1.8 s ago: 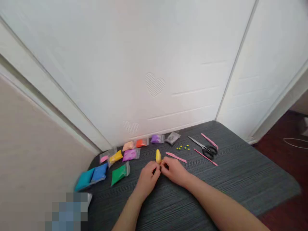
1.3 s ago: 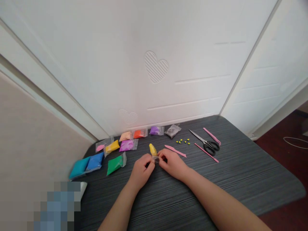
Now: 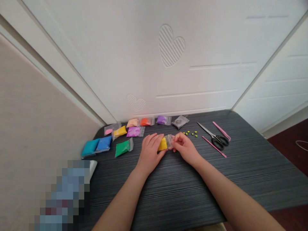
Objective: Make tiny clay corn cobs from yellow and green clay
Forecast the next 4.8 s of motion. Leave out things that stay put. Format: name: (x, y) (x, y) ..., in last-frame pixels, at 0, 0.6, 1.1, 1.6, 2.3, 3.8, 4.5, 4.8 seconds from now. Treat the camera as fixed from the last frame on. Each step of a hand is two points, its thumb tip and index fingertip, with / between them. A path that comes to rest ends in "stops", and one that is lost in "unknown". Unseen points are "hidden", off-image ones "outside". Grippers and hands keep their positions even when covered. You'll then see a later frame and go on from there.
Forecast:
bag of bright yellow clay: (164, 144) (164, 146) (165, 147) (164, 147) (163, 148) (161, 151) (161, 147) (157, 144)
left hand: (165, 149)/(164, 136) (164, 151)/(168, 141) (163, 151)/(169, 140) (163, 151)/(168, 141) (163, 151)/(168, 141) (166, 156)/(170, 148) (163, 152)/(167, 144) (159, 148)/(163, 142)
right hand: (171, 141)/(170, 141) (169, 146)/(168, 149) (169, 145)/(167, 148) (169, 146)/(167, 147) (171, 145)/(168, 145) (171, 150)/(165, 149) (175, 141)/(172, 140) (177, 138)/(173, 139)

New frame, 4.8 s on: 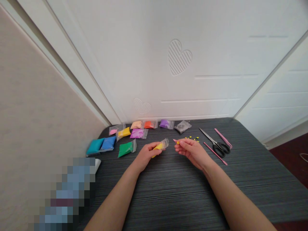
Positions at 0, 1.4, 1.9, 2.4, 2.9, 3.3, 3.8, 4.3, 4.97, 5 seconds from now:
bag of bright yellow clay: (160, 146) (157, 143) (162, 153) (162, 154) (161, 154) (160, 153) (159, 152) (150, 141) stops
small piece of yellow clay: (178, 142) (168, 159) hidden hidden hidden hidden hidden (168, 157) stops
left hand: (162, 151)/(166, 145) (155, 139)/(159, 141) (161, 148)/(165, 150) (162, 148)/(165, 152) (162, 147)/(164, 152) (162, 147)/(164, 152) (164, 152)/(164, 150) (150, 137)/(153, 137) (153, 138)/(153, 138) (153, 138)/(153, 138)
right hand: (180, 142)/(176, 143) (169, 161)/(169, 159) (171, 155)/(167, 152) (169, 157)/(165, 152) (168, 157)/(163, 154) (168, 157)/(164, 157) (168, 156)/(167, 157) (171, 156)/(168, 158) (170, 160)/(169, 160) (170, 160)/(170, 160)

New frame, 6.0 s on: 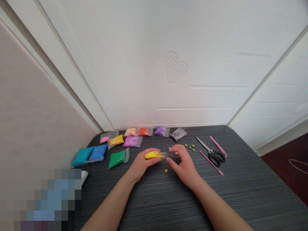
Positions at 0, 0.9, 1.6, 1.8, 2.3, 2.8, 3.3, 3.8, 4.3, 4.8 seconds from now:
bag of bright yellow clay: (154, 155) (158, 158) (160, 154) (161, 151) (158, 159) (159, 159) (161, 171) (163, 177) (162, 177) (160, 173)
left hand: (160, 160)/(160, 151) (159, 163)/(163, 152) (153, 155)/(155, 143) (151, 150)/(155, 143) (159, 158)/(161, 155) (160, 160)/(159, 154) (158, 159)/(161, 161) (162, 162)/(164, 165) (163, 162)/(164, 165) (158, 158)/(159, 161)
right hand: (169, 160)/(168, 152) (165, 162)/(161, 157) (172, 153)/(168, 155) (172, 155)/(169, 155) (166, 163)/(160, 155) (170, 156)/(168, 156) (167, 161)/(167, 155) (166, 164)/(167, 167) (165, 165)/(166, 169) (167, 160)/(168, 164)

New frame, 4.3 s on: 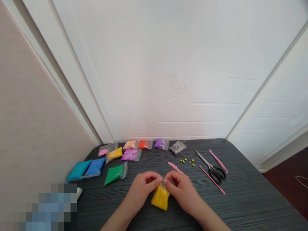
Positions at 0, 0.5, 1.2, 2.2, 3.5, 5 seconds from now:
bag of bright yellow clay: (161, 196) (159, 192) (159, 199) (160, 202) (158, 162) (158, 162)
bag of green clay: (116, 173) (116, 173) (116, 173) (116, 173) hidden (139, 158)
left hand: (162, 179)/(163, 182) (158, 174)/(159, 178) (162, 181)/(163, 184) (162, 181)/(159, 188) (131, 170)/(127, 168) (124, 157)/(129, 154)
right hand: (165, 182)/(166, 186) (167, 176)/(168, 180) (165, 182)/(166, 187) (166, 180)/(169, 185) (173, 168)/(171, 164) (168, 180)/(168, 180)

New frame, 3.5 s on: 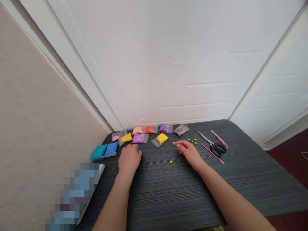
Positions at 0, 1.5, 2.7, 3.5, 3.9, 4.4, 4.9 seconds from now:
bag of green clay: hidden (146, 141) hidden (148, 136) (158, 144) (164, 146) (161, 147)
left hand: (141, 151)/(137, 149) (133, 141)/(136, 138) unknown
right hand: (176, 146)/(174, 144) (171, 155)/(172, 156) (168, 163)/(169, 162) (170, 162)/(167, 158) (171, 155)/(167, 151) (168, 154)/(167, 151) (167, 155)/(165, 152)

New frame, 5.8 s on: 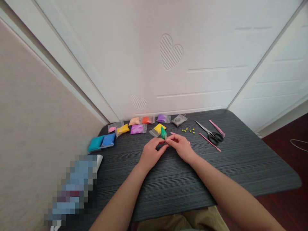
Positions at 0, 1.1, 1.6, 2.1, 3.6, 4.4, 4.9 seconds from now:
bag of green clay: (164, 133) (144, 135) (147, 137) stops
left hand: (166, 146)/(166, 143) (136, 132)/(137, 129) (139, 135)/(138, 133) unknown
right hand: (166, 141)/(165, 139) (168, 147)/(167, 143) (168, 145)/(167, 142) (169, 141)/(168, 140) (184, 140)/(186, 115) (178, 146)/(183, 111) (178, 148)/(186, 109)

